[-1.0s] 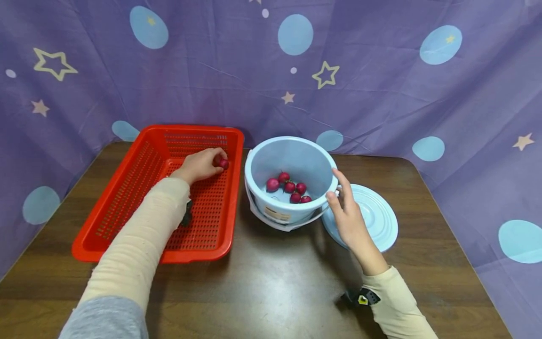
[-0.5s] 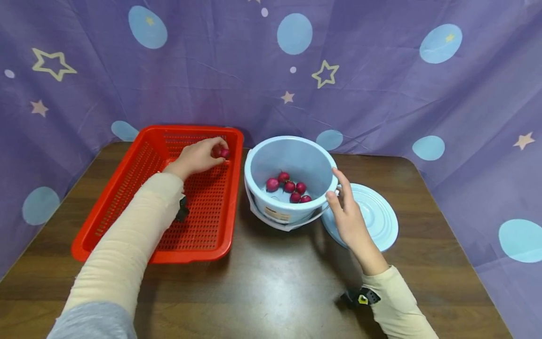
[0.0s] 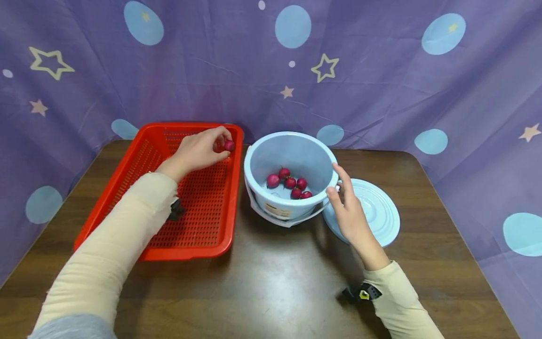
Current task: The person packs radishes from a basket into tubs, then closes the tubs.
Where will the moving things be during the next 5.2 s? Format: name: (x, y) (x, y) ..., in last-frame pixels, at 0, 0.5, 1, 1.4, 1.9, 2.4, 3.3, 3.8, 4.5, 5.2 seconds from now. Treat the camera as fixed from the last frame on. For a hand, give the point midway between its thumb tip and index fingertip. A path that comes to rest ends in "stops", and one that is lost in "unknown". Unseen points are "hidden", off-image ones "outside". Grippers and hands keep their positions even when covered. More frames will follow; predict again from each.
red radish: (229, 145) (227, 139) (233, 135) (246, 142) (259, 159) (263, 172) hidden hidden hidden hidden
left hand: (223, 146) (220, 139) (226, 136) (240, 144) (251, 162) (254, 169) (270, 174) (301, 205) (331, 235) (331, 217)

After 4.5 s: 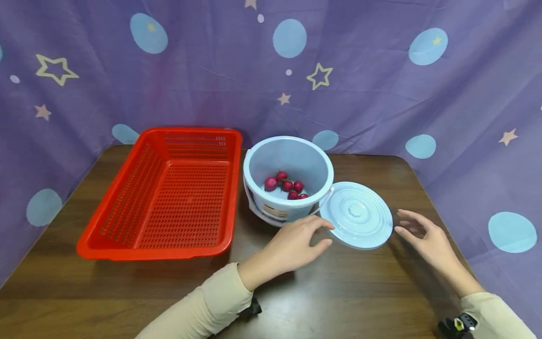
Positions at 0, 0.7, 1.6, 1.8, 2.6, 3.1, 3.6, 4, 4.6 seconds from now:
light blue round tub lid: (357, 215) (357, 214) (363, 212) (364, 216) (380, 208) (394, 204) (394, 204) (372, 192) (326, 169)
left hand: (326, 234) (327, 218) (328, 215) (328, 213) (339, 208) (351, 208) (346, 211) (322, 200) (274, 174)
right hand: (390, 220) (381, 220) (392, 213) (393, 216) (411, 216) (433, 218) (440, 215) (418, 208) (372, 180)

